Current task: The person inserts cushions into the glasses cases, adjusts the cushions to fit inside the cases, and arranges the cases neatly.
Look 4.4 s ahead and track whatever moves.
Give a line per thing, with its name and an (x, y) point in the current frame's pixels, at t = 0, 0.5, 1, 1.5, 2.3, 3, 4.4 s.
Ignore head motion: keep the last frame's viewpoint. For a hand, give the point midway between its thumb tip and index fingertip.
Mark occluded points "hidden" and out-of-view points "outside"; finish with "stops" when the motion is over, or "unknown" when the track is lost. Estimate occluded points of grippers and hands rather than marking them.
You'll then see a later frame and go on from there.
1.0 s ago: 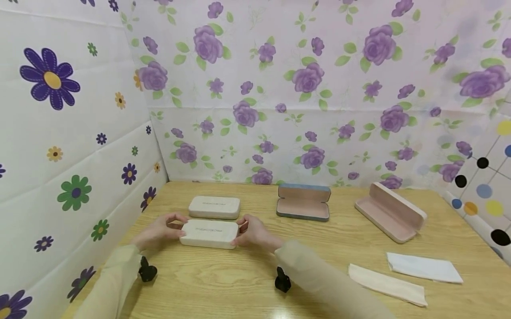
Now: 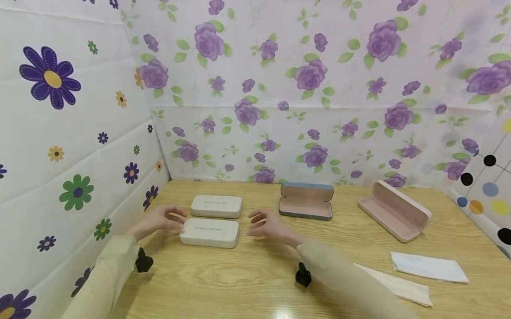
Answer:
cream cloth cushion: (396, 285) (396, 285) (396, 285) (396, 285) (396, 285) (395, 284) (333, 222)
left hand: (185, 219) (217, 206) (278, 214) (325, 239) (352, 260) (355, 266) (305, 215)
right hand: (247, 223) (299, 217) (339, 227) (383, 252) (410, 274) (411, 278) (352, 217)

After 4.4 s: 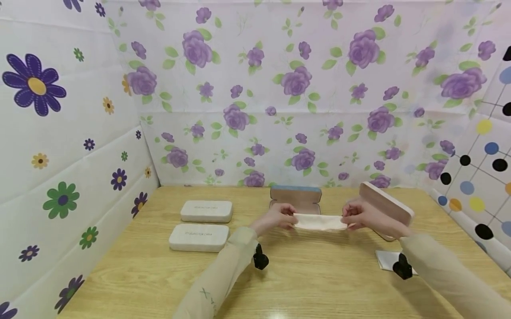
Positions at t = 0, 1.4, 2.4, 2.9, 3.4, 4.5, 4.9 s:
cream cloth cushion: (320, 222) (294, 208) stops
left hand: (294, 217) (271, 202) (272, 202) (272, 189) stops
right hand: (339, 218) (309, 204) (310, 202) (316, 192) (311, 189) stops

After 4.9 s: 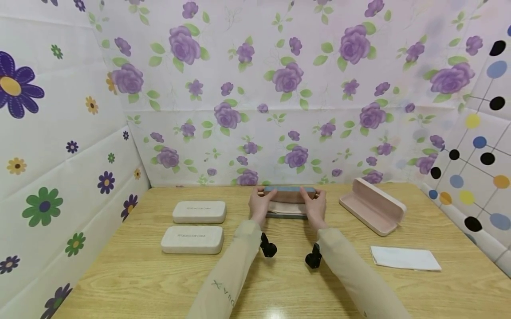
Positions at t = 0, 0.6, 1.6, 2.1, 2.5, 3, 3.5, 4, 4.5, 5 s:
left hand: (268, 188) (267, 192) (266, 195) (266, 195) (266, 195) (265, 200) (265, 203) (264, 203) (264, 203) (259, 207)
right hand: (303, 188) (303, 191) (303, 194) (304, 194) (304, 195) (303, 201) (303, 203) (302, 203) (302, 204) (300, 207)

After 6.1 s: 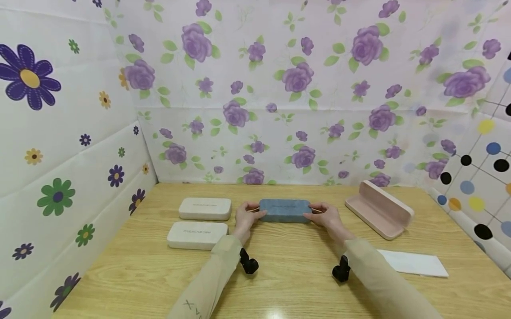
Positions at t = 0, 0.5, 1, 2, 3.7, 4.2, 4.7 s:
white cloth cushion: (413, 263) (413, 263) (413, 263) (413, 263) (430, 264) (421, 258) (405, 241)
left hand: (260, 206) (260, 203) (270, 194) (359, 238) (375, 251) (370, 243) (356, 228)
right hand: (303, 208) (308, 207) (333, 210) (414, 248) (424, 259) (419, 253) unknown

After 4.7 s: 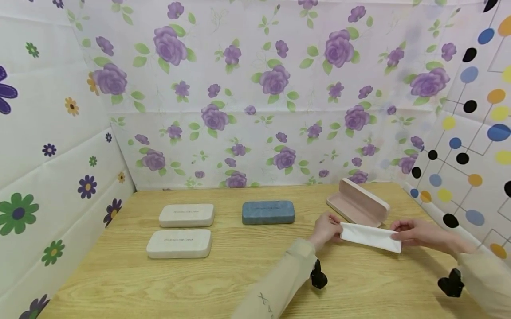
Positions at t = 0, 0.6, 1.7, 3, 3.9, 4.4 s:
white cloth cushion: (370, 237) (360, 228) (362, 209) (364, 205) stops
left hand: (336, 225) (327, 220) (329, 203) (326, 195) (326, 198) (328, 203)

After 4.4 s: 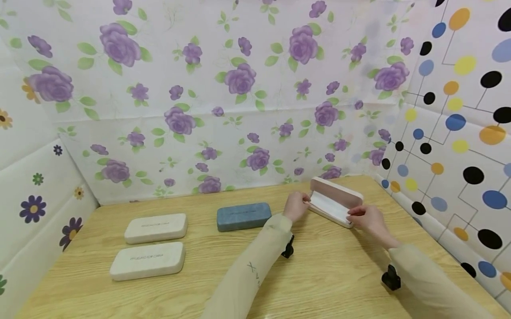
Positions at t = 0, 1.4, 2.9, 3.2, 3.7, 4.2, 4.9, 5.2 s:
left hand: (304, 201) (307, 211) (306, 211) (306, 213) (306, 214) (298, 199) (304, 194) (301, 192)
right hand: (343, 214) (347, 211) (342, 214) (342, 215) (342, 213) (349, 202) (347, 192) (345, 193)

